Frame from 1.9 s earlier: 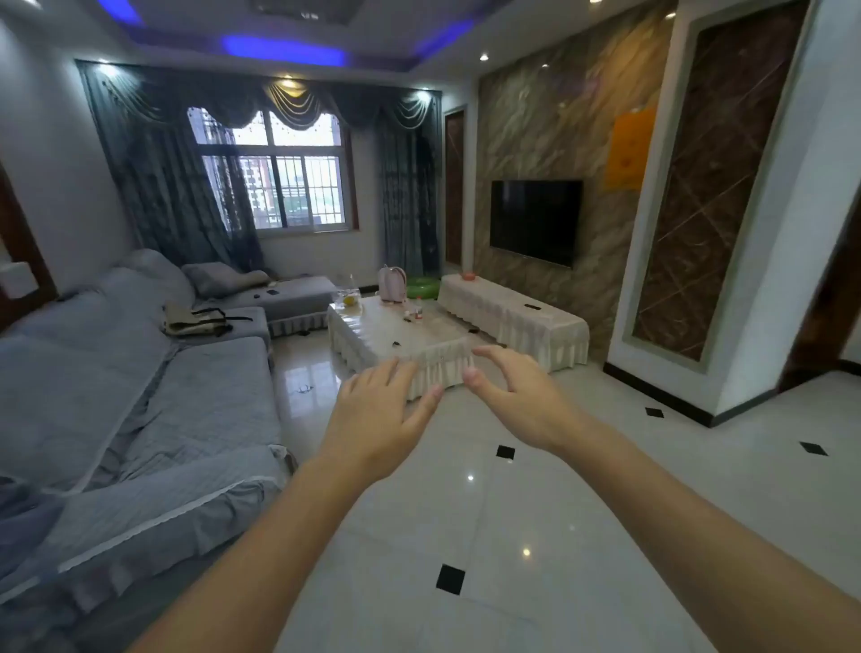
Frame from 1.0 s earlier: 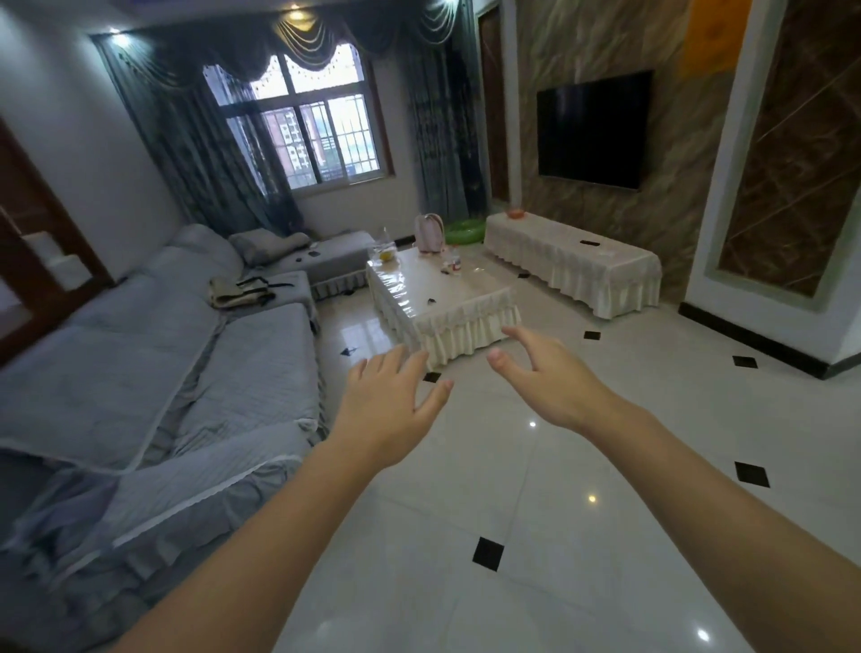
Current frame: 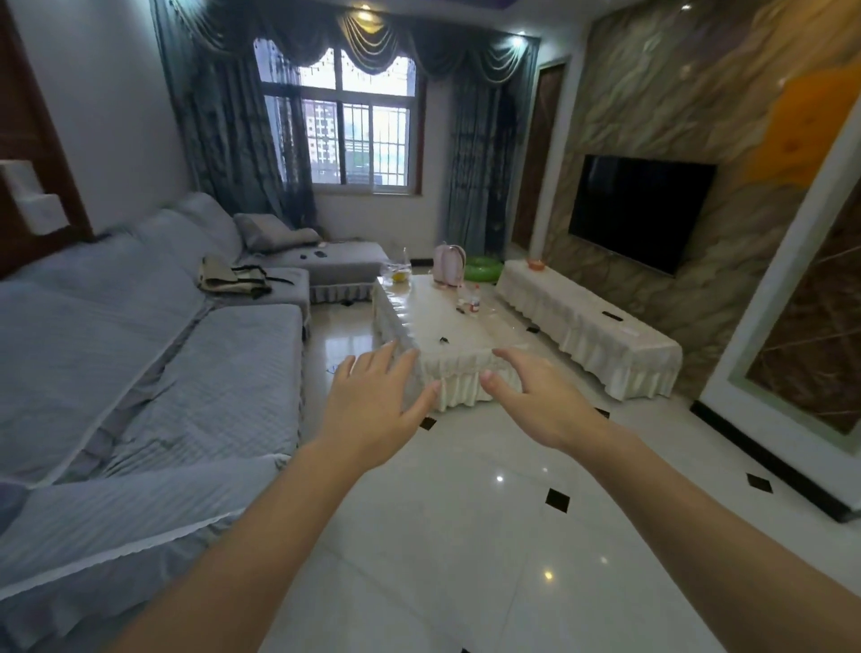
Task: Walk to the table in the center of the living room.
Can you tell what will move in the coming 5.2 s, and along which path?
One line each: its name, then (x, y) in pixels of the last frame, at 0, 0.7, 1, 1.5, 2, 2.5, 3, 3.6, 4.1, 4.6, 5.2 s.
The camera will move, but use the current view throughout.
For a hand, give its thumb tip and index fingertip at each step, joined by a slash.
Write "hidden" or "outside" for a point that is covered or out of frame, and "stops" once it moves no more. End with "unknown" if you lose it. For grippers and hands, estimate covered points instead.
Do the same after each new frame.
left hand: (432, 380)/(412, 347) (395, 339)/(377, 321) (438, 316)/(420, 302) (478, 298)/(466, 287) (443, 282)/(437, 274) (407, 263)/(400, 262) (410, 252)/(401, 251) (415, 244)/(409, 244) (405, 228)/(402, 229) (407, 231)/(404, 232) (416, 228)/(412, 229)
right hand: (482, 368)/(492, 343) (422, 334)/(431, 313) (450, 313)/(457, 297) (493, 292)/(500, 282) (457, 279)/(467, 270) (418, 261)/(426, 254) (417, 250)/(423, 247) (427, 243)/(432, 243) (419, 231)/(425, 230) stops

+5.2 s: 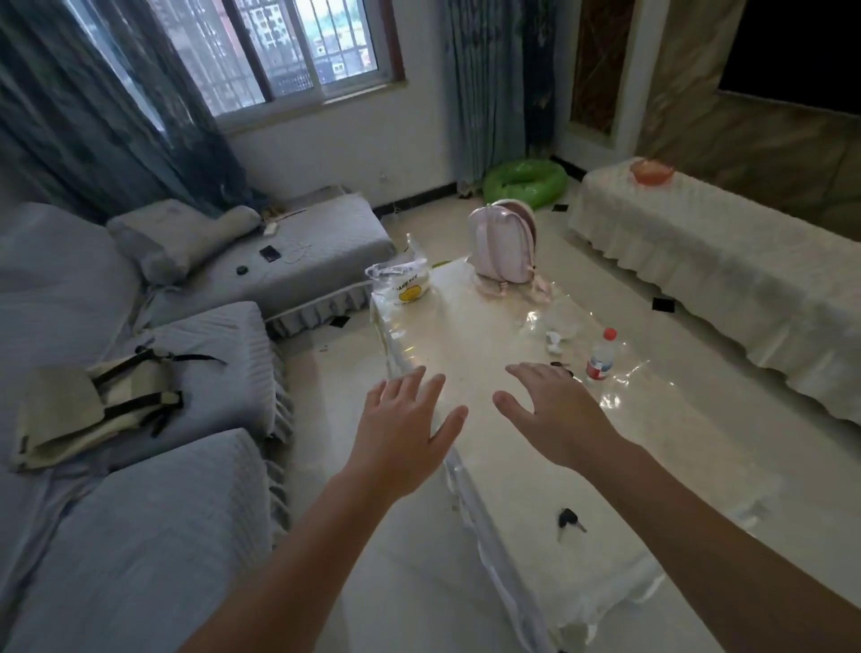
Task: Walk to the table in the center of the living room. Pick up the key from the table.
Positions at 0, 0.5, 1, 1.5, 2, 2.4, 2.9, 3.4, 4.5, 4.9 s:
black-headed keys on a ring: (569, 520) (569, 520) (569, 520) (569, 520) (569, 520) (569, 520) hidden hidden (557, 515) (545, 516)
left hand: (461, 406)/(440, 373) (516, 334)/(509, 316) (543, 324)/(547, 314) (551, 321)/(551, 308) (578, 319)/(581, 310) (545, 301)/(557, 298) (536, 359)/(546, 356) (521, 437)/(533, 429) (523, 473)/(538, 466) (521, 468)/(533, 462)
right hand: (498, 389)/(508, 362) (564, 331)/(582, 318) (582, 341)/(610, 334) (590, 333)/(615, 329) (609, 334)/(638, 337) (575, 321)/(604, 331) (564, 385)/(586, 400) (540, 453)/(557, 464) (542, 510)/(564, 511) (544, 507)/(552, 514)

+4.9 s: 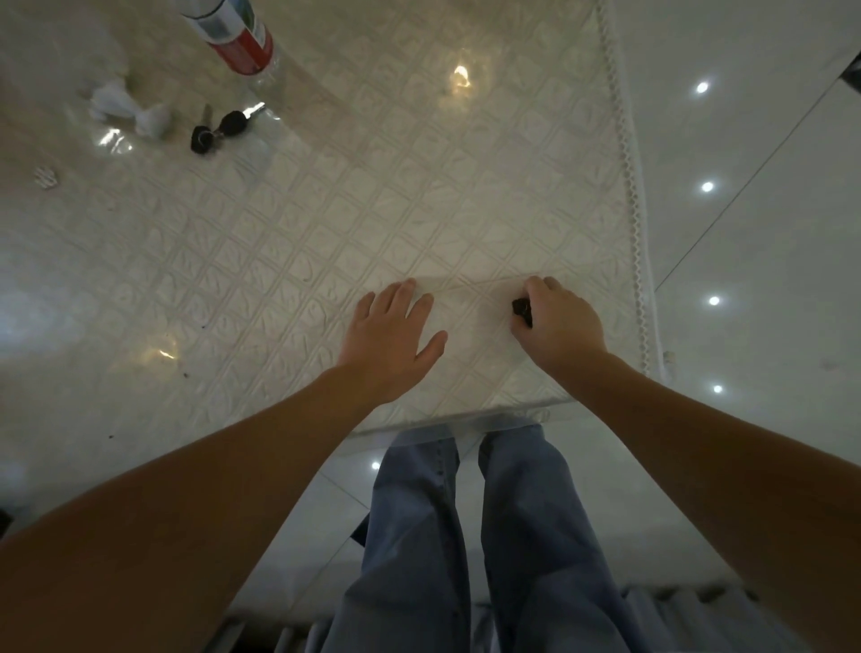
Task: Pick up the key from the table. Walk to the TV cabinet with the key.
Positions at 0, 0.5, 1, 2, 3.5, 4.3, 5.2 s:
black-headed keys on a ring: (522, 310) (439, 282) (352, 231) (336, 230) (429, 274) hidden hidden
black-headed keys on a ring: (218, 131) (218, 131) (218, 131) (280, 194) hidden hidden hidden
left hand: (440, 332)/(424, 293) (385, 303)/(371, 275) (302, 231)/(285, 201) (259, 175)/(250, 168) (353, 274)/(340, 267) unknown
right hand: (516, 311)/(528, 300) (427, 285)/(442, 282) (334, 235)/(356, 233) (322, 235)/(339, 235) (410, 277)/(431, 270) unknown

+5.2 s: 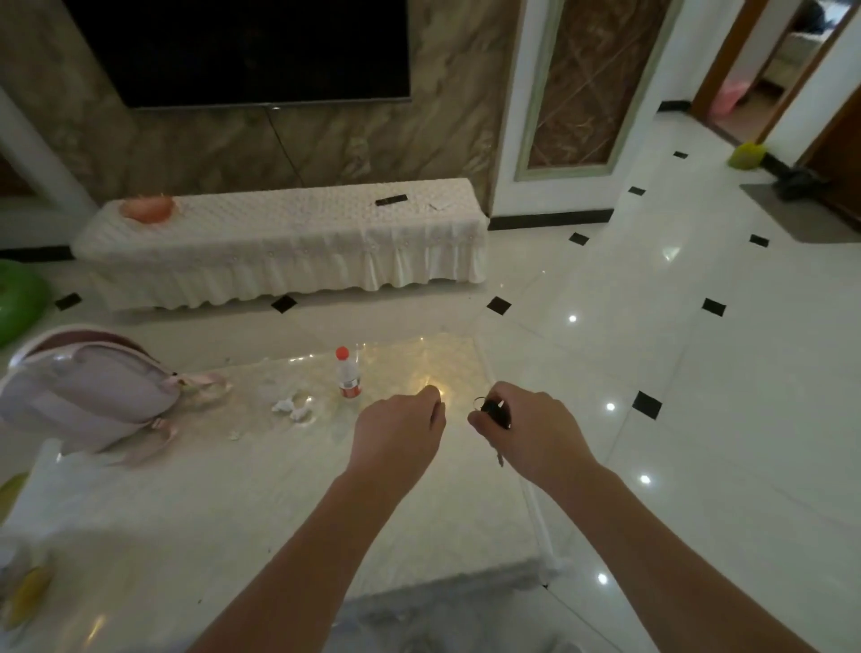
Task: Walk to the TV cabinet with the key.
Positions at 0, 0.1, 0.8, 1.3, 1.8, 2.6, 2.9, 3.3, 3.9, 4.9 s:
black-headed keys on a ring: (495, 413) (506, 409) outside outside (782, 245) (673, 161) (651, 139) (591, 125) (486, 105) (399, 92)
black-headed keys on a ring: (444, 405) (448, 406) (796, 409) (826, 350) (723, 242) (640, 162) (624, 149) (562, 132) (463, 109) hidden
left hand: (439, 398)/(428, 408) (454, 395)/(441, 404) (800, 399)/(779, 416) (825, 340)/(812, 349) (729, 235)/(711, 247) (641, 157)/(634, 166) (626, 142)/(621, 151) (563, 126)/(560, 135) (463, 105)/(464, 110) (396, 90)/(393, 98)
right hand: (472, 412)/(490, 415) (480, 407)/(500, 412) (848, 398)/outside outside (762, 243)/(775, 248) (664, 158)/(664, 164) (642, 137)/(642, 143) (582, 125)/(584, 129) (478, 106)/(480, 109) (397, 93)/(395, 93)

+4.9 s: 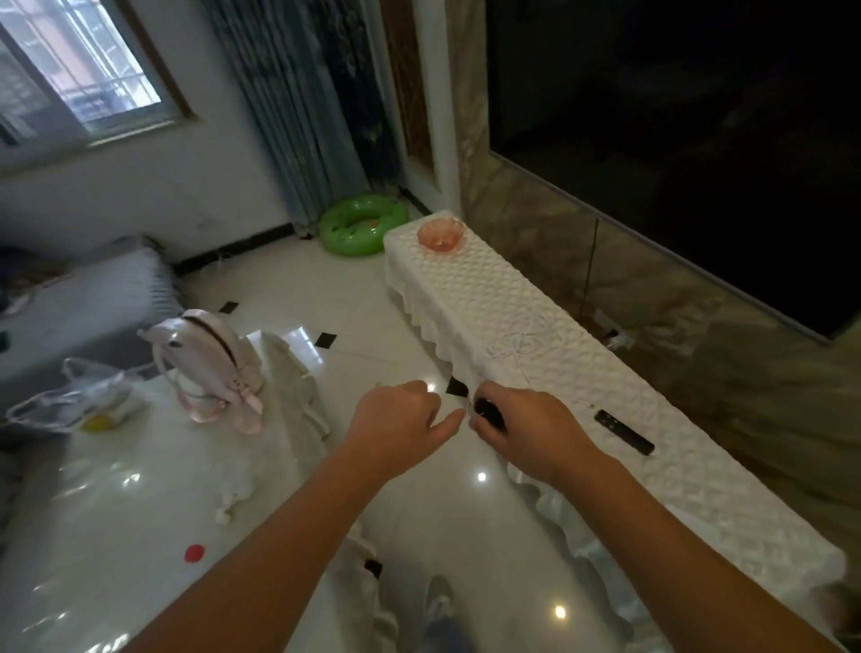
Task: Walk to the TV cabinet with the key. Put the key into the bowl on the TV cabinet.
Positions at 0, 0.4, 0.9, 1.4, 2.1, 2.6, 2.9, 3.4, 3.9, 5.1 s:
black-headed keys on a ring: (488, 413) (431, 344) (371, 281) (360, 243) (402, 183) (389, 162) (374, 162) (393, 160) (409, 154) (428, 220)
black-headed keys on a ring: hidden hidden hidden (346, 259) (383, 190) (371, 165) (360, 165) (368, 162) (390, 149) (418, 216)
left hand: (462, 412)/(421, 424) (393, 364)/(381, 360) (333, 306)/(340, 292) (344, 256)/(336, 260) (383, 190)/(376, 193) (372, 164)/(364, 168) (361, 162)/(355, 166) (369, 159)/(366, 164) (392, 145)/(390, 150) (416, 215)/(418, 216)
right hand: (467, 416)/(478, 409) (415, 347)/(425, 344) (362, 281)/(370, 285) (360, 244)/(362, 248) (400, 184)/(400, 181) (387, 164)/(390, 163) (372, 162)/(374, 163) (390, 160)/(392, 160) (406, 154)/(407, 154) (425, 219)/(428, 220)

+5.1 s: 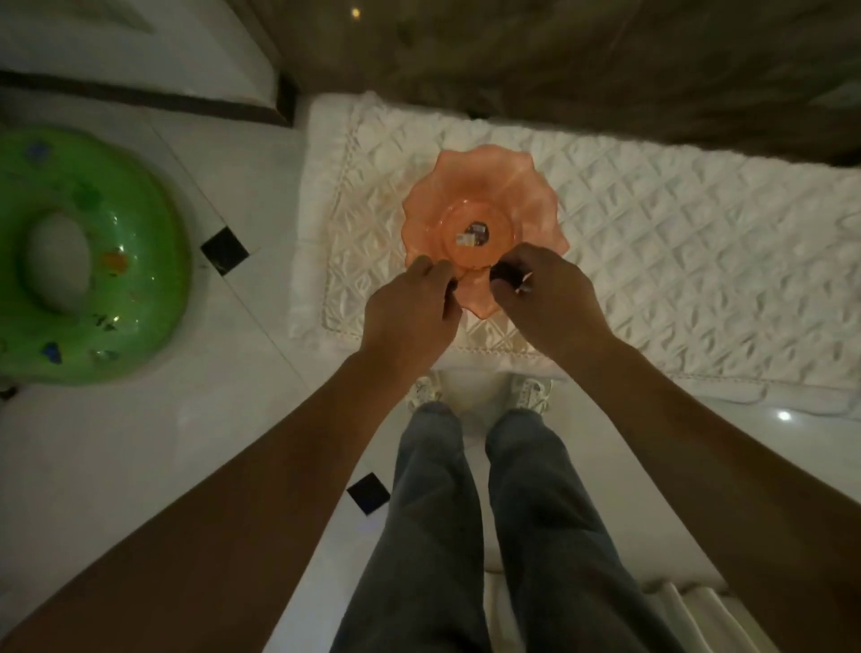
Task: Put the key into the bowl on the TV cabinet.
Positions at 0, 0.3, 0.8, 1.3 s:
black-headed keys on a ring: (510, 275) (513, 265) (510, 255) (504, 282)
black-headed keys on a ring: (452, 285) (472, 265) (481, 266) (483, 263)
left hand: (452, 291)/(448, 282) (471, 272)/(469, 258) (483, 260)/(481, 244) (471, 276)/(471, 267)
right hand: (495, 278)/(497, 268) (503, 271)/(503, 263) (505, 255)/(506, 249) (500, 278)/(499, 269)

